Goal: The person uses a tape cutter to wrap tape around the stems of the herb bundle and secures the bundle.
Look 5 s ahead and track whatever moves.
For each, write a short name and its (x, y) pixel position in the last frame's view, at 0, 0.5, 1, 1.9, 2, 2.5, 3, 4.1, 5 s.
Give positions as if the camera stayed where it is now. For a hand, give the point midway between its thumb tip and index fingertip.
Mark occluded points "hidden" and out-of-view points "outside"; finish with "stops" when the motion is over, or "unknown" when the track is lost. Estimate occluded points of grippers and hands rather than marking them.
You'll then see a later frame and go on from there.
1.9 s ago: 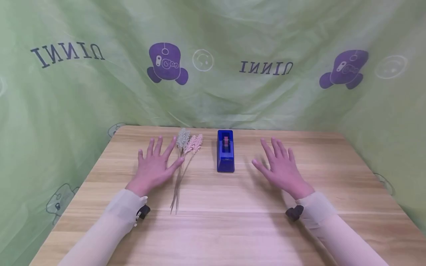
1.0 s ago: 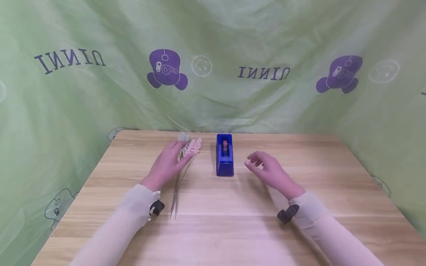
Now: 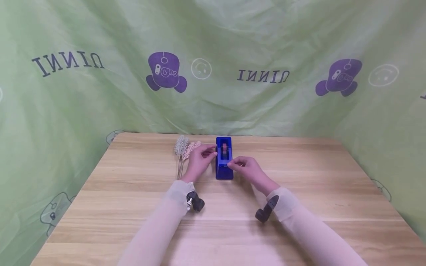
right hand: (229, 166) (227, 166) (227, 165) (227, 166) (227, 166) (228, 169) (228, 171) (228, 177) (227, 181)

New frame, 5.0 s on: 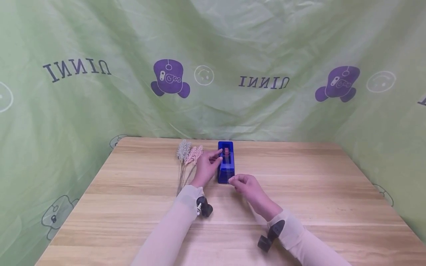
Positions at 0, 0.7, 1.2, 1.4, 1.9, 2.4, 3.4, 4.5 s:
strip of clear tape: (228, 171) (229, 174) (229, 177) (228, 177) (228, 179) (228, 182) stops
left hand: (222, 154) (222, 154) (222, 154) (222, 154) (222, 154) (222, 154) (220, 154) (184, 189)
right hand: (229, 184) (230, 190) (229, 193) (229, 195) (230, 198) (228, 201) (230, 205) (232, 204)

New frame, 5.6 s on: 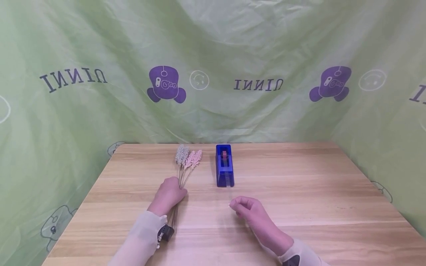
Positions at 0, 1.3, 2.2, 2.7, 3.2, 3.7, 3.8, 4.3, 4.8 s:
bundle of pink and grey dried herbs: (184, 168) (183, 159) (174, 163) (176, 185) (190, 201) (202, 207) (204, 205) (212, 200) (224, 195)
left hand: (180, 193) (173, 180) (153, 189) (145, 207) (157, 218) (170, 219) (172, 218) (183, 211) (196, 204)

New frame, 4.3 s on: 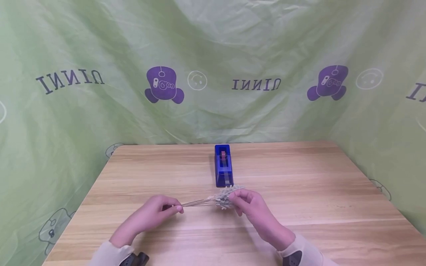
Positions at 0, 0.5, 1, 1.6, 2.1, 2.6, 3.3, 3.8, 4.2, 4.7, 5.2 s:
bundle of pink and grey dried herbs: (212, 200) (223, 195) (234, 194) (246, 193) (251, 194) stops
left hand: (182, 212) (195, 205) (207, 203) (218, 201) (223, 200) (222, 197) (223, 197) (224, 197) (224, 197) (224, 198) (224, 194)

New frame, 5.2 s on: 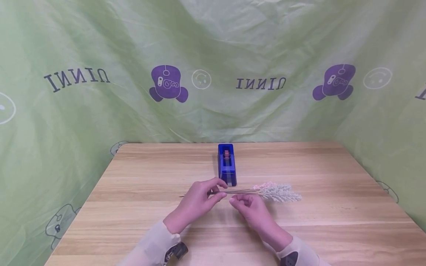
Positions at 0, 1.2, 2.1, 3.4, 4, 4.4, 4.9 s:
right hand: (230, 202) (233, 200) (234, 211) (233, 194) stops

